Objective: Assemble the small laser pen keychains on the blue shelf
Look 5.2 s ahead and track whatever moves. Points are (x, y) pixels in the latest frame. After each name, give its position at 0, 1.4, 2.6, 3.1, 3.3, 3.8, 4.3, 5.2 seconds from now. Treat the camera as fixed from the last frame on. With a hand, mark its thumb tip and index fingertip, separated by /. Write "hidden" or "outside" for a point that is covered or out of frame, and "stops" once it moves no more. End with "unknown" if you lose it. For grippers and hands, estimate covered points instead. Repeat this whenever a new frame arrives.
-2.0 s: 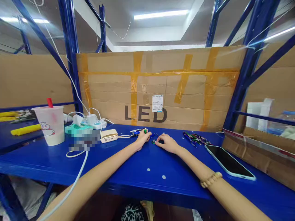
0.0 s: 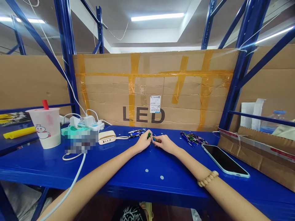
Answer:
green laser pen body: (149, 135) (146, 132) (145, 133) (146, 134) (146, 135) (147, 135) (149, 139) (151, 145)
green pen cap with keychain: (156, 139) (154, 133) (156, 138) (156, 143) (156, 143) (156, 143) (156, 143) hidden
left hand: (153, 136)/(151, 137) (157, 135)/(148, 134) (156, 137)/(147, 134) (157, 138)/(148, 135) (156, 138)/(149, 136) (156, 139)/(149, 138) (152, 141)/(148, 143) (151, 147)/(154, 151)
right hand: (153, 142)/(154, 146) (154, 135)/(152, 137) (158, 138)/(158, 143) (154, 135)/(153, 137) (154, 136)/(153, 137) (156, 133)/(155, 133) (150, 136)/(149, 138) (150, 141)/(156, 150)

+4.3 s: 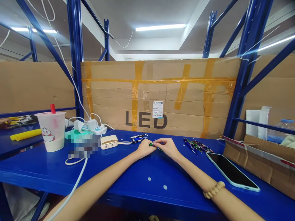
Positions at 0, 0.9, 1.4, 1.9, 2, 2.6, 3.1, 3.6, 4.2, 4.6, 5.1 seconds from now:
green laser pen body: (151, 145) (154, 150) (154, 146) (147, 141) (148, 141) (149, 142) (151, 141) (153, 142) (156, 142) stops
green pen cap with keychain: (159, 149) hidden hidden (158, 148) (157, 149) (156, 147) (157, 147) (158, 145) (162, 135) (159, 138) (158, 139)
left hand: (155, 147)/(150, 150) (153, 153)/(156, 158) (155, 150)/(154, 154) (153, 142)/(147, 144) (153, 143)/(147, 145) (153, 142)/(151, 144) (157, 141)/(153, 144) (157, 141)/(154, 145) (158, 142)/(158, 144) (157, 144)/(159, 146) (157, 144)/(158, 147)
right hand: (153, 142)/(152, 144) (153, 148)/(159, 157) (155, 143)/(158, 153) (159, 148)/(159, 148) (159, 149)/(159, 150) (157, 147)/(157, 148) (158, 148)/(155, 145) (157, 145)/(158, 152) (163, 137)/(158, 137) (160, 140)/(156, 141) (159, 141)/(155, 140)

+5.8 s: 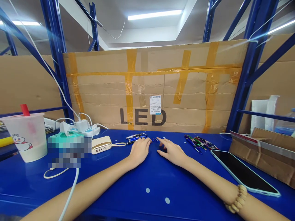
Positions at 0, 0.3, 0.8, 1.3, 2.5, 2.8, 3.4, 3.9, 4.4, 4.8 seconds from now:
green laser pen body: (143, 142) (139, 142) (131, 142) stops
blue laser pen keychain: (153, 139) (153, 139) (149, 145) (157, 145) (156, 144) (155, 145) (154, 148) (157, 148) (159, 147) (159, 148)
left hand: (149, 141)/(152, 143) (138, 144)/(142, 142) (149, 146)/(153, 148) (151, 142)/(153, 141) (153, 140)/(152, 147) (144, 135)/(146, 140) (144, 135)/(146, 139) (144, 136)/(149, 139) stops
right hand: (159, 151)/(156, 138) (160, 149)/(161, 142) (160, 148)/(160, 140) (159, 146)/(156, 145) (157, 143)/(154, 148) (157, 144)/(152, 144) (157, 147)/(152, 146) (155, 147)/(154, 148) (155, 148)/(152, 146) (155, 150)/(153, 147)

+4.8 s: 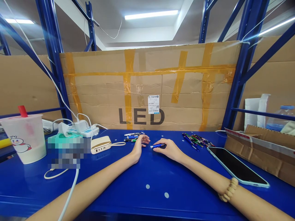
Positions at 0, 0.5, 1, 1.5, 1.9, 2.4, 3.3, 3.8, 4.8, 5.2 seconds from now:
left hand: (143, 135)/(148, 138) (144, 135)/(148, 139) (143, 135)/(148, 139) (144, 135)/(149, 138) (144, 135)/(149, 138) (149, 137)/(151, 140) (139, 145)/(145, 141) (151, 141)/(151, 144) (155, 143)/(154, 144) (154, 141)/(152, 149)
right hand: (154, 148)/(152, 146) (154, 145)/(152, 145) (154, 147)/(153, 147) (154, 145)/(153, 146) (154, 147)/(152, 146) (155, 144)/(150, 144) (177, 140)/(181, 140) (156, 147)/(154, 145) (155, 146)/(152, 145) (155, 144)/(151, 149)

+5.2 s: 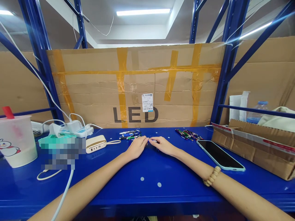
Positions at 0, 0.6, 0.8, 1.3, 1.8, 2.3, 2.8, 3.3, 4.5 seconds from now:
left hand: (148, 138)/(146, 146) (142, 131)/(144, 136) stops
right hand: (149, 140)/(146, 145) (149, 141)/(147, 145) (149, 141)/(148, 145) (148, 142)/(147, 146) (149, 143)/(147, 146) (148, 143)/(149, 146) (148, 143)/(149, 146) (148, 144)/(148, 147) (164, 136)/(168, 131)

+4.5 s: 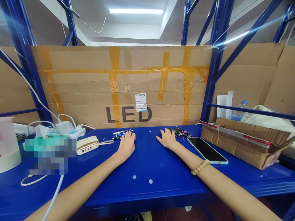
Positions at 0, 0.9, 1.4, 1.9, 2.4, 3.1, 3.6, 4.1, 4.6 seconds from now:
purple laser pen keychain: hidden hidden (155, 134) (151, 136) (151, 137) (143, 138) (145, 140) (142, 142) (144, 142)
left hand: (131, 142)/(136, 141) (137, 144)/(140, 147) (137, 144)/(139, 146) (134, 142)/(133, 140) (138, 141)/(139, 138) (139, 139)/(138, 139) (140, 142)/(140, 141) (142, 143)/(142, 143) (135, 133)/(144, 135)
right hand: (156, 135)/(161, 130) (162, 135)/(165, 131) (159, 136)/(156, 134) (154, 138)/(151, 137) (154, 138)/(153, 138) (145, 139)/(142, 136) (142, 141)/(140, 142) (143, 140)/(145, 148) (143, 142)/(145, 148)

